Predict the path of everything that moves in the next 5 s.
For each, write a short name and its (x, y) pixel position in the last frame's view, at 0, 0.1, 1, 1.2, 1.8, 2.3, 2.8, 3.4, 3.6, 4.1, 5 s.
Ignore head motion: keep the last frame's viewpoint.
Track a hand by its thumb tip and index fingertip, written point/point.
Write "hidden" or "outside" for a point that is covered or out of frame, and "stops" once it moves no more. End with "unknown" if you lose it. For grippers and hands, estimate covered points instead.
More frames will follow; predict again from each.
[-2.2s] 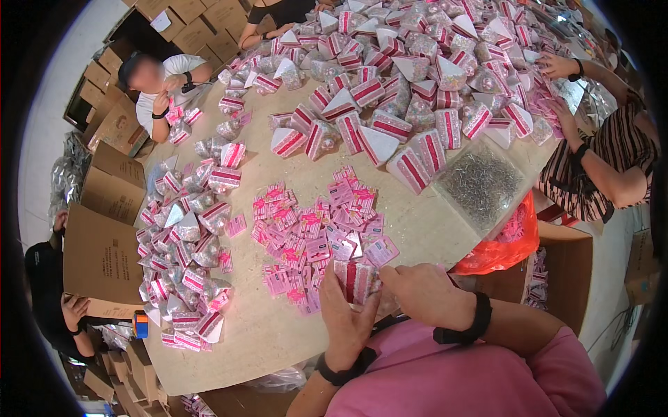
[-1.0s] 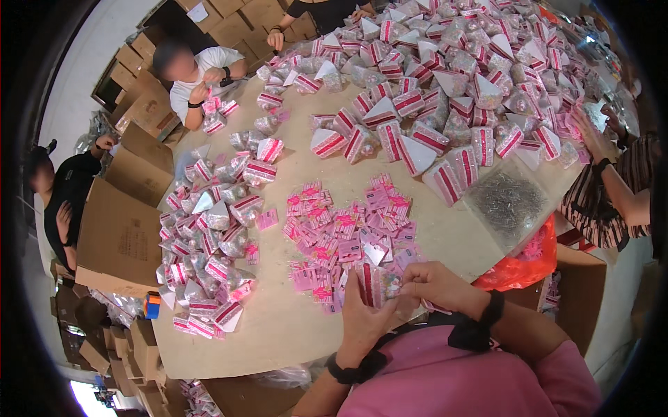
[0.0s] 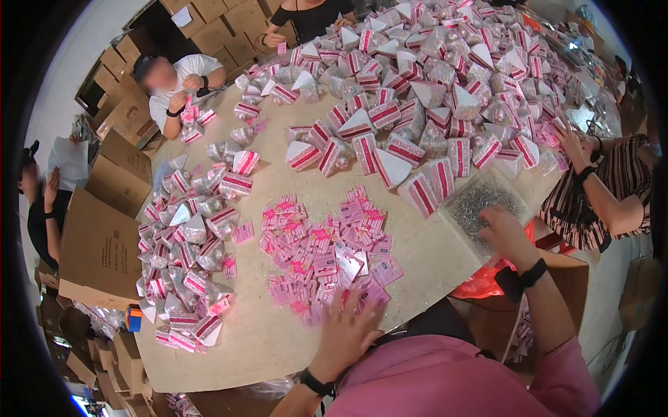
small pink paper tag: hidden hidden hidden hidden hidden hidden hidden hidden hidden (291, 231) (350, 255)
left hand: (378, 334)/(374, 301) (388, 333)/(391, 300) unknown
right hand: (488, 228)/(485, 220) (480, 230)/(477, 222) (414, 285)/(419, 255) (426, 289)/(423, 263) (434, 290)/(434, 262) (426, 262)/(427, 256) (428, 261)/(430, 259) (426, 276)/(422, 277) (422, 281)/(420, 282) (422, 276)/(420, 275) (384, 262)/(384, 257)

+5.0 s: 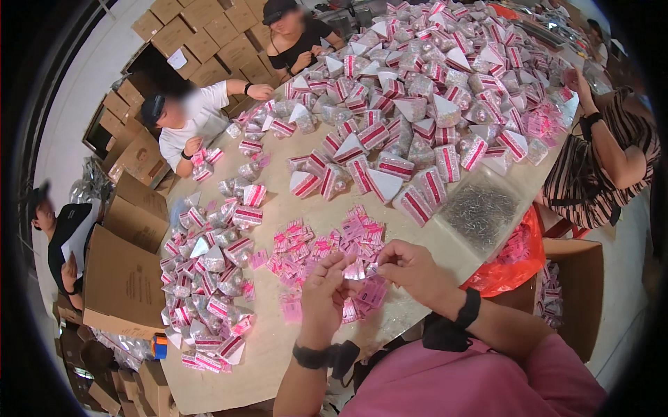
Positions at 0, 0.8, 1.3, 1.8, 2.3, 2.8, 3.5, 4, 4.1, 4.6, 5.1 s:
cake-slice ornament with pink stripes: (413, 205) (413, 205) (413, 205) (413, 205) (413, 205) (413, 205) (413, 205) (413, 205) (413, 198) (398, 212) (372, 264)
small pink paper tag: (351, 267) (366, 277) (377, 292) (403, 314) (409, 320) (374, 309) hidden hidden hidden hidden hidden
left hand: (338, 267)/(339, 256) (356, 286)/(354, 273) (374, 287)/(369, 285) (374, 299)/(371, 286) (378, 319)/(376, 299) (380, 309)/(375, 312) (380, 288)/(381, 297) (409, 190)/(378, 199) (415, 190)/(382, 205) (391, 209)/(387, 211) (370, 281)/(358, 256)
right hand: (381, 269)/(380, 265) (381, 267)/(381, 264) (376, 276)/(374, 277) (372, 296)/(371, 301) (376, 310)/(379, 316) (374, 310)/(371, 305) (395, 303)/(394, 295) (445, 284)/(442, 281) (450, 286)/(448, 282) (449, 281)/(448, 281) (414, 284)/(407, 275)

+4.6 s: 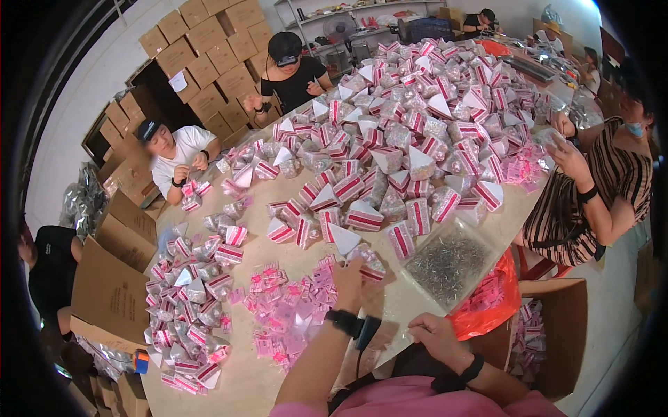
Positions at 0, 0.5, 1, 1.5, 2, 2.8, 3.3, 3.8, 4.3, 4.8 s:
cake-slice ornament with pink stripes: (366, 263) (329, 315) (320, 325) (320, 326) (321, 328) (342, 332) (341, 339) (337, 343) (331, 336) (332, 338)
left hand: (361, 259)/(358, 260) (331, 328)/(323, 304) (327, 339)/(317, 315) (326, 334)/(321, 314) (334, 334)/(315, 317) (347, 340)/(341, 317) (348, 346)/(341, 323) (330, 339)/(334, 322) (326, 336)/(325, 320) (331, 342)/(321, 324)
right hand: (411, 330)/(411, 329) (367, 335)/(362, 327) (348, 341)/(344, 334) (348, 339)/(341, 330) (349, 338)/(346, 332) (349, 315)/(347, 310) (350, 325)/(348, 320) (340, 334)/(339, 330) (343, 337)/(344, 329) (356, 335)/(356, 330)

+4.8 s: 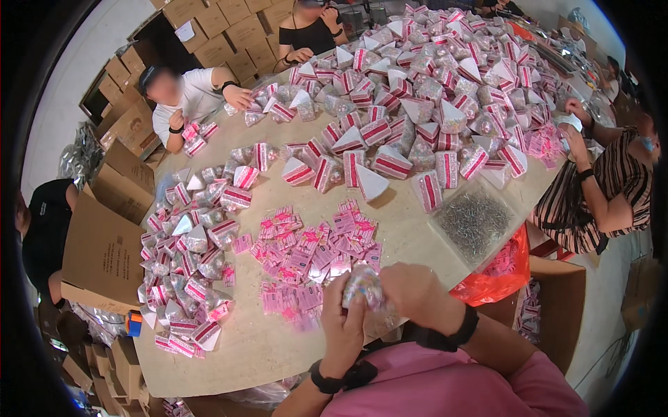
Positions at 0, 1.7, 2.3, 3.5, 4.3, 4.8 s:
cake-slice ornament with pink stripes: (364, 289) (337, 285) (340, 287) (329, 260) (333, 261) (321, 276)
left hand: (360, 294)/(348, 274) (339, 296)/(315, 273) (327, 290)/(323, 270) (371, 316)/(365, 317) (336, 267)/(318, 237) (337, 288)/(308, 256)
right hand: (387, 287)/(388, 281) (364, 286)/(363, 285) (395, 268)/(381, 262) (371, 312)/(368, 309) (376, 310)/(374, 302) (374, 297)/(368, 292)

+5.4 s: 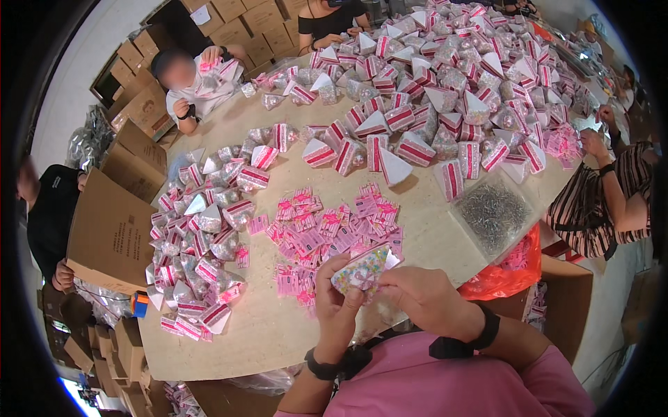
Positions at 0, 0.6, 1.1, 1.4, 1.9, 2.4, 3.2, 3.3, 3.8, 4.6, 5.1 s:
left hand: (359, 287)/(341, 259) (375, 290)/(348, 263) (378, 289)/(348, 265) (377, 287)/(350, 267) (372, 292)/(337, 268) (374, 289)/(328, 264) (370, 289)/(331, 261) (370, 287)/(331, 261) (371, 284)/(332, 259) (375, 286)/(336, 259) (380, 289)/(345, 257)
right hand: (388, 292)/(381, 280) (390, 291)/(386, 280) (393, 291)/(390, 280) (391, 294)/(391, 281) (392, 294)/(394, 285) (391, 292)/(396, 286) (390, 293)/(390, 282) (390, 293)/(390, 280) (393, 290)/(392, 277) (392, 290)/(393, 278) (397, 279)/(396, 273)

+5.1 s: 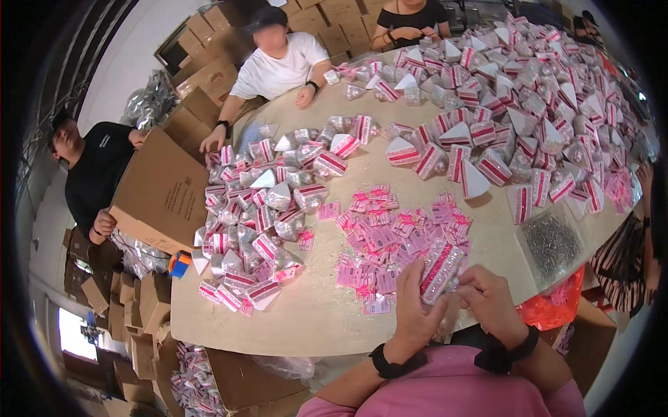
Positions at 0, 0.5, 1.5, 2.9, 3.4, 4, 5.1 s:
cake-slice ornament with pink stripes: (440, 272) (427, 269) (227, 247) hidden hidden hidden hidden
small pink paper tag: hidden hidden hidden hidden hidden (371, 264) (435, 278)
left hand: (444, 296)/(420, 259) (435, 293)/(408, 261) (243, 261)/(227, 250) (380, 231)/(359, 209) (365, 220)/(355, 210) (379, 267)/(373, 264) (425, 266)/(433, 261)
right hand: (462, 290)/(463, 283) (454, 286)/(454, 282) (525, 253)/(523, 252) (556, 248)/(554, 247) (558, 247)/(555, 248) (560, 242)/(559, 244) (501, 268)/(501, 265)

